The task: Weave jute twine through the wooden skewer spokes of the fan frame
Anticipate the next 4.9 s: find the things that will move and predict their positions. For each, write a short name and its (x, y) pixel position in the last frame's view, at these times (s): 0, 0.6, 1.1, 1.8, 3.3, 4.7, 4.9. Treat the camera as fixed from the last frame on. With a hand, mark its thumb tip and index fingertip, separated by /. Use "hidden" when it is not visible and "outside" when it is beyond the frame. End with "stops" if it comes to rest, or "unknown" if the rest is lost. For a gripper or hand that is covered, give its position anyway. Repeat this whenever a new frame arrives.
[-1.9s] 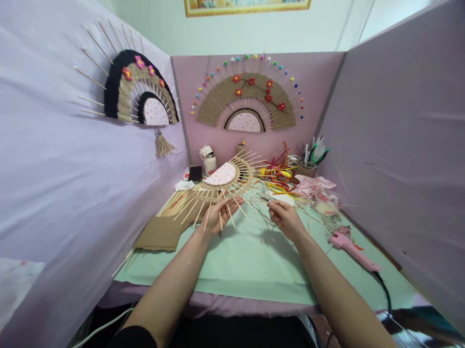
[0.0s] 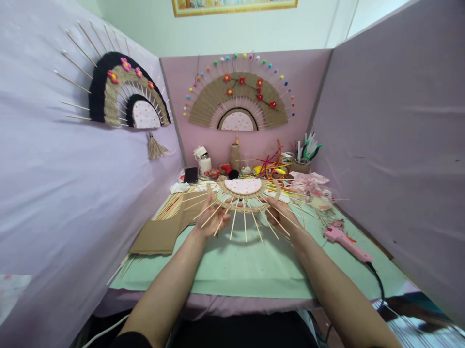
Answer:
semicircular skewer fan frame: (243, 193) (258, 185) (254, 185) (236, 186) (216, 198) (219, 186) (214, 185)
jute twine strand with coil: (270, 205) (277, 201) (270, 203) (260, 209) (240, 232) (257, 211) (251, 217)
left hand: (214, 194)/(234, 196) (236, 213)/(243, 206) (237, 210)/(239, 195) (223, 198)/(226, 188) (221, 199)/(224, 197) (221, 197)/(221, 190) (218, 196)/(216, 189)
right hand: (269, 197)/(261, 200) (278, 191)/(269, 192) (272, 194)/(262, 192) (256, 207)/(253, 211) (241, 233)/(242, 238) (258, 209)/(258, 213) (256, 217)/(254, 221)

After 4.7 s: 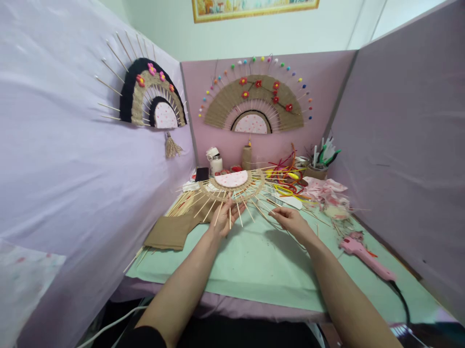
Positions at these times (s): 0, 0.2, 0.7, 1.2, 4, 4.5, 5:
semicircular skewer fan frame: (231, 187) (226, 185) (228, 185) (250, 191) (254, 189) (247, 200) (241, 204)
jute twine strand with coil: (269, 215) (263, 219) (269, 215) (281, 210) hidden (248, 232) (254, 227)
left hand: (233, 198)/(233, 191) (230, 197)/(228, 190) (230, 197)/(229, 189) (238, 202)/(242, 195) (241, 201)/(241, 191) (239, 205)/(239, 198) (235, 205)/(239, 203)
right hand: (270, 212)/(269, 216) (268, 221)/(265, 224) (273, 211)/(269, 214) (281, 203)/(282, 210) unknown

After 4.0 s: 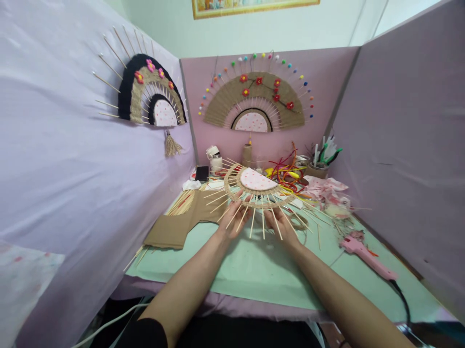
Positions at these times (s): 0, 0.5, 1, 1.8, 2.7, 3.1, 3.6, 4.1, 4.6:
semicircular skewer fan frame: (254, 188) (247, 198) (242, 203) (243, 193) (221, 184) (240, 188) stops
jute twine strand with coil: hidden (248, 230) (254, 226) (252, 237) (256, 225) (266, 213) stops
left hand: (242, 200)/(242, 190) (240, 204)/(239, 197) (235, 204)/(240, 202) (237, 199)/(241, 196) (227, 195)/(224, 196) (234, 197)/(236, 194) (234, 198)/(237, 198) (229, 197)/(231, 202) (229, 197)/(233, 193)

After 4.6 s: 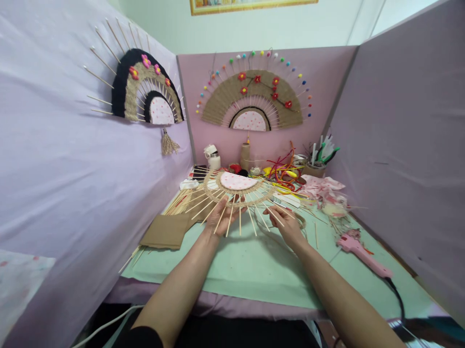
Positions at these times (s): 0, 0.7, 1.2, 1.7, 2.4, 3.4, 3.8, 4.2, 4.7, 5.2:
semicircular skewer fan frame: (236, 189) (220, 185) (221, 185) (240, 191) (256, 203) (259, 195) (251, 193) (229, 183) (227, 182) (220, 182)
jute twine strand with coil: (264, 215) (261, 218) (262, 217) (277, 210) (281, 217) (279, 217) (276, 217) (269, 208) (273, 206) (264, 218)
left hand: (227, 197)/(231, 193) (219, 193)/(221, 187) (219, 193)/(223, 188) (227, 197)/(228, 204) (229, 201)/(234, 207) (239, 201)/(253, 197) (242, 204)/(246, 192) (233, 198)/(230, 185) (232, 197)/(228, 185) (228, 195)/(224, 184)
right hand: (269, 209)/(266, 215) (267, 218)/(264, 219) (267, 212)/(266, 217) (277, 204)/(276, 205) (279, 209)/(276, 212) (275, 208)/(275, 209) (277, 202)/(267, 207) (273, 206)/(268, 205) (276, 203)/(274, 202) unknown

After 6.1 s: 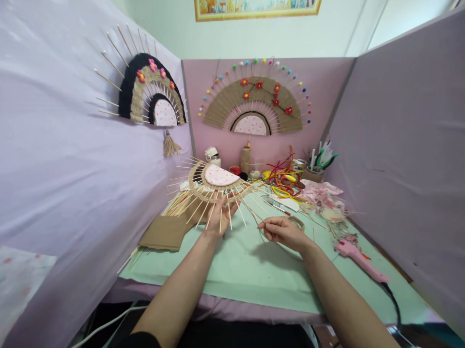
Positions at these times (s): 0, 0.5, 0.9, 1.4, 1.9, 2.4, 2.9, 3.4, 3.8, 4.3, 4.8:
semicircular skewer fan frame: (217, 183) (232, 185) (232, 185) (234, 185) (220, 182) (215, 180) (237, 184) (245, 196) (244, 196) (235, 195) (249, 196)
jute twine strand with coil: (259, 227) (269, 211) (271, 210) (273, 210) (266, 218) (269, 213) (283, 206) (277, 209) (272, 216) (262, 218) (250, 211)
left hand: (226, 196)/(224, 186) (231, 200)/(234, 191) (230, 200)/(236, 192) (230, 201)/(239, 196) (221, 197)/(229, 190) (220, 196)/(228, 191) (232, 203)/(240, 199) (231, 203)/(241, 201) (227, 198)/(240, 197) (210, 191)/(232, 193) (229, 185)/(247, 193)
right hand: (265, 224)/(260, 228) (275, 207)/(270, 211) (276, 207)/(273, 211) (278, 207)/(276, 210) (269, 218)/(267, 220) (275, 211)/(269, 213) (287, 202)/(283, 204) (288, 206)/(287, 209) (283, 209)/(281, 212) (267, 215)/(266, 218) (253, 210)/(251, 213)

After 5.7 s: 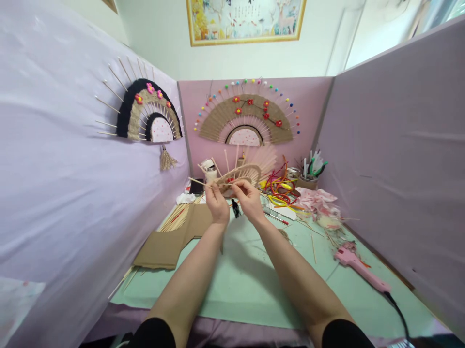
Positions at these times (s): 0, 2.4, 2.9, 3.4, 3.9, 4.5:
semicircular skewer fan frame: (240, 178) (220, 255) stops
jute twine strand with coil: (234, 186) (277, 231) (277, 231) (221, 202) (229, 203) (240, 194)
left hand: (215, 183)/(219, 179) (221, 205)/(223, 208) (222, 204)/(224, 207) (222, 203)/(224, 205) (216, 200)/(226, 203) (217, 199)/(223, 206)

